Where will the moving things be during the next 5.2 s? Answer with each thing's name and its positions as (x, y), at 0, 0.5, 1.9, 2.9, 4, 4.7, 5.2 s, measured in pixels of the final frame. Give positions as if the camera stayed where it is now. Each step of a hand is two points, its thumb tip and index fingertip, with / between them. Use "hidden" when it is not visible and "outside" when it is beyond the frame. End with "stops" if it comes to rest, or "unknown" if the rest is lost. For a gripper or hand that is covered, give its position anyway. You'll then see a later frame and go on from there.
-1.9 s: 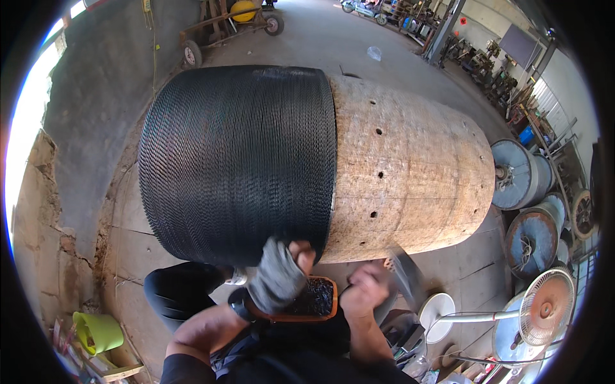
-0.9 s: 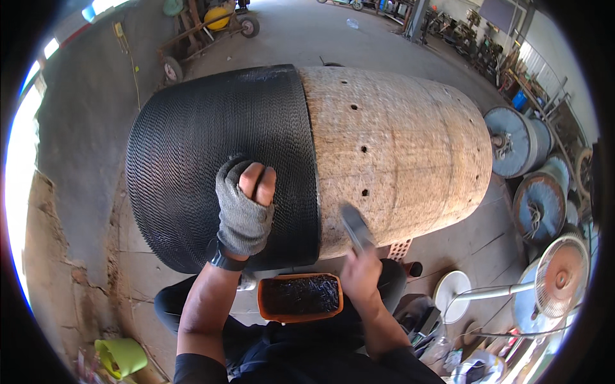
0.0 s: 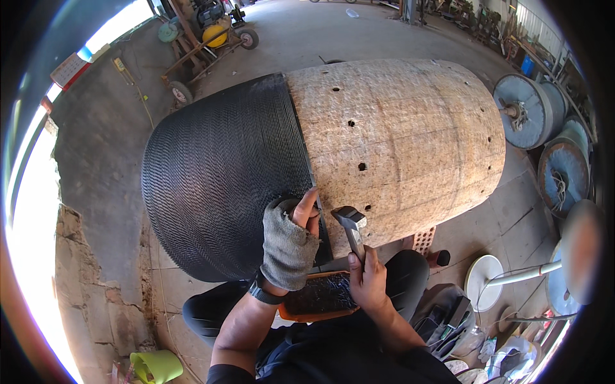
steel hammer with wooden handle: (354, 233) (355, 239) (367, 237) (366, 244) (359, 245) (351, 246) (365, 253)
left hand: (311, 218)/(315, 191) (323, 219)/(317, 180) (337, 285)/(332, 286) (274, 205)/(273, 194) (302, 220)/(309, 201) (328, 235)/(324, 202) (336, 293)/(335, 276)
right hand: (352, 257)/(361, 245) (351, 259)/(359, 247) (364, 260)/(363, 255) (360, 264)/(364, 261) (357, 264)/(365, 259) (354, 268)/(363, 259) (362, 269)/(367, 265)

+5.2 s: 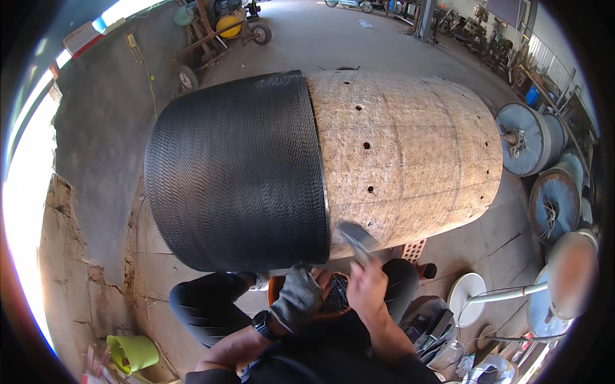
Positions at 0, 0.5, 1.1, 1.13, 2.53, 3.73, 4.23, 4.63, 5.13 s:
steel hammer with wooden handle: (360, 249) (380, 256) (361, 250) (369, 254) (387, 286) (352, 259) (352, 253) (377, 275) (366, 247)
large wooden roller half wrapped in black toothed wire: (322, 167) (322, 167) (322, 167) (322, 167) (325, 169) (324, 192) stops
left hand: (327, 288)/(327, 270) (327, 285)/(326, 287) (333, 297)/(329, 294) (332, 297)/(328, 295) (266, 186)/(273, 170) (329, 243)/(325, 211) (330, 309)/(329, 296) (337, 302)/(332, 301) (338, 302)/(334, 300)
right hand: (356, 264)/(361, 261) (365, 272)/(365, 268) (355, 264)/(359, 263) (360, 269)/(361, 267) (359, 273)/(361, 264) (353, 278)/(360, 269) (353, 277)/(359, 275) (367, 291)/(367, 288) (369, 271)/(375, 268)

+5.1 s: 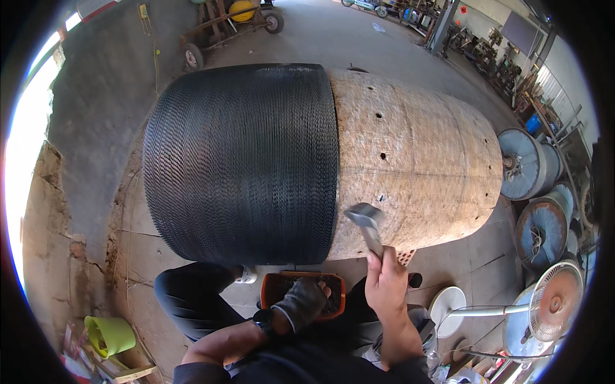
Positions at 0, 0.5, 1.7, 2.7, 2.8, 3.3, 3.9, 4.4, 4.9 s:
steel hammer with wooden handle: (370, 230) (399, 253) (391, 253) (378, 252) (401, 278) (363, 250) (356, 256) stops
large wooden roller half wrapped in black toothed wire: (336, 165) (336, 165) (336, 165) (336, 165) (335, 157) (338, 176) (338, 188) stops
left hand: (327, 293)/(322, 291) (331, 302)/(326, 296) (288, 179)/(296, 163) (288, 175)/(292, 158) (287, 172)/(293, 155) (271, 151)/(283, 133) (325, 235)/(342, 221) (329, 239)/(345, 214) (337, 235)/(345, 207)
right hand: (371, 256)/(377, 254) (378, 259)/(385, 257) (381, 273)/(375, 275) (365, 269)/(368, 266) (367, 269)/(368, 267) (352, 263)/(362, 258) (351, 277)/(360, 270) (352, 273)/(362, 262) (356, 271)/(364, 265)

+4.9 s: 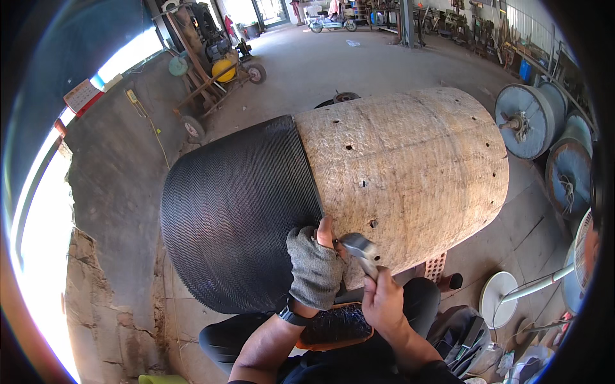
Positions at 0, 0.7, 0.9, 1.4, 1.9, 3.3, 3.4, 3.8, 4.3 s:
steel hammer with wooden handle: (364, 259) (373, 260) (362, 252) (439, 281) (374, 253) (388, 276) (401, 305) (370, 276) (364, 277)
large wooden roller half wrapped in black toothed wire: (321, 199) (321, 199) (321, 199) (321, 199) (321, 199) (326, 202) (326, 206) (329, 216) (329, 216)
left hand: (333, 245)/(327, 215) (356, 314)/(350, 303) (363, 330)/(353, 326) (360, 320)/(357, 320) (360, 321)/(358, 320) (283, 248)/(284, 227) (276, 246)/(278, 225) (317, 269)/(326, 253) (334, 268)/(335, 238)
right hand: (365, 278)/(373, 270) (373, 280)/(378, 275) (369, 277)/(374, 273) (395, 288)/(391, 282) (373, 282)/(375, 284) (374, 294)/(378, 285) (370, 289)/(375, 281) (369, 298)/(377, 293) (367, 298)/(375, 291)

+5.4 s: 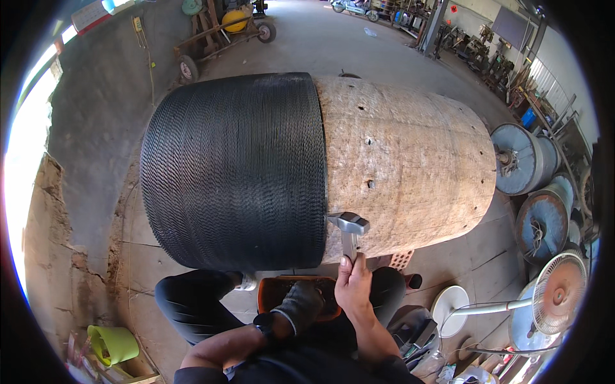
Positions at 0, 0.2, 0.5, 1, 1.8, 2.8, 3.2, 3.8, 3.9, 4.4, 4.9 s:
steel hammer with wooden handle: (349, 237) (394, 268) (390, 261) (350, 237) (370, 261) (352, 259) (347, 260) (347, 262) (342, 257) (344, 255) (380, 287)
large wooden roller half wrapped in black toothed wire: (325, 170) (325, 170) (325, 170) (325, 170) (326, 164) (329, 187) stops
left hand: (317, 304)/(314, 301) (318, 304)/(314, 300) (327, 307)/(313, 301) (325, 303)/(325, 293) (266, 187)/(271, 167) (314, 243)/(323, 225) (317, 245)/(332, 220) (323, 243)/(329, 213) (323, 242)/(325, 213) (326, 243)/(323, 214) (323, 305)/(318, 304)
right hand: (350, 262)/(353, 261) (362, 275)/(360, 271) (368, 275)/(362, 271) (345, 266)/(352, 266) (357, 274)/(357, 275) (348, 281)/(357, 283) (345, 282)/(353, 280) (347, 284)/(353, 278) (347, 282)/(353, 276) (346, 280)/(354, 277) (355, 284)/(358, 283)

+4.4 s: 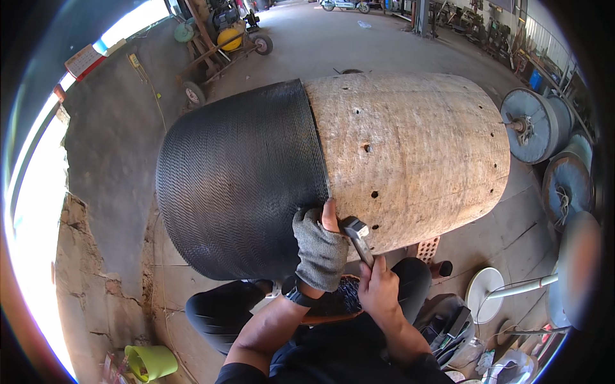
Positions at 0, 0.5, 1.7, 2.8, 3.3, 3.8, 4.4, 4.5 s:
steel hammer with wooden handle: (359, 241) (400, 270) (366, 243) (368, 256) (365, 255) (378, 264) (374, 256) (368, 253)
large wooden roller half wrapped in black toothed wire: (327, 171) (327, 171) (326, 169) (335, 189) stops
left hand: (337, 230)/(326, 198) (348, 298)/(344, 297) (290, 205)/(298, 189) (295, 202)/(305, 185) (335, 244)/(340, 216) (344, 242)/(338, 211) (346, 296)/(344, 280) (346, 312)/(345, 300)
right hand: (364, 266)/(372, 263) (372, 269)/(376, 268) (367, 268)/(375, 266) (366, 270)/(374, 267) (365, 277)/(372, 267) stops

